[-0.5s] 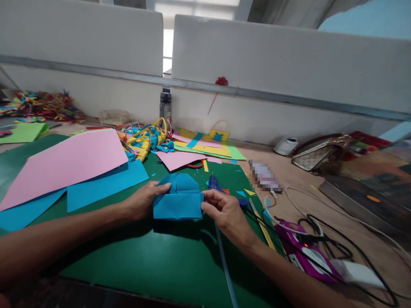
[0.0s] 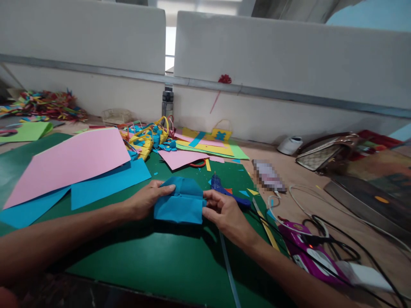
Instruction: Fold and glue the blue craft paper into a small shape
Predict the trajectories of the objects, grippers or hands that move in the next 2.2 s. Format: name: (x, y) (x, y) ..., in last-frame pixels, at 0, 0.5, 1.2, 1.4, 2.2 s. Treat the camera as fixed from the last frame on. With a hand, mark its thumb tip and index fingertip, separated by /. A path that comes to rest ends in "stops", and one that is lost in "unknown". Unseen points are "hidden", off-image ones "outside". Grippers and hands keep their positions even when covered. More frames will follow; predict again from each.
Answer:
folded blue craft paper: (179, 203) (194, 185) stops
left hand: (181, 186)/(180, 193) (169, 169)/(167, 172) (175, 183)/(173, 181) (176, 184)/(173, 181) (178, 186)/(168, 189)
right hand: (199, 207)/(192, 199) (214, 191)/(212, 189) (215, 193)/(212, 182) (215, 193)/(211, 182) (216, 190)/(220, 190)

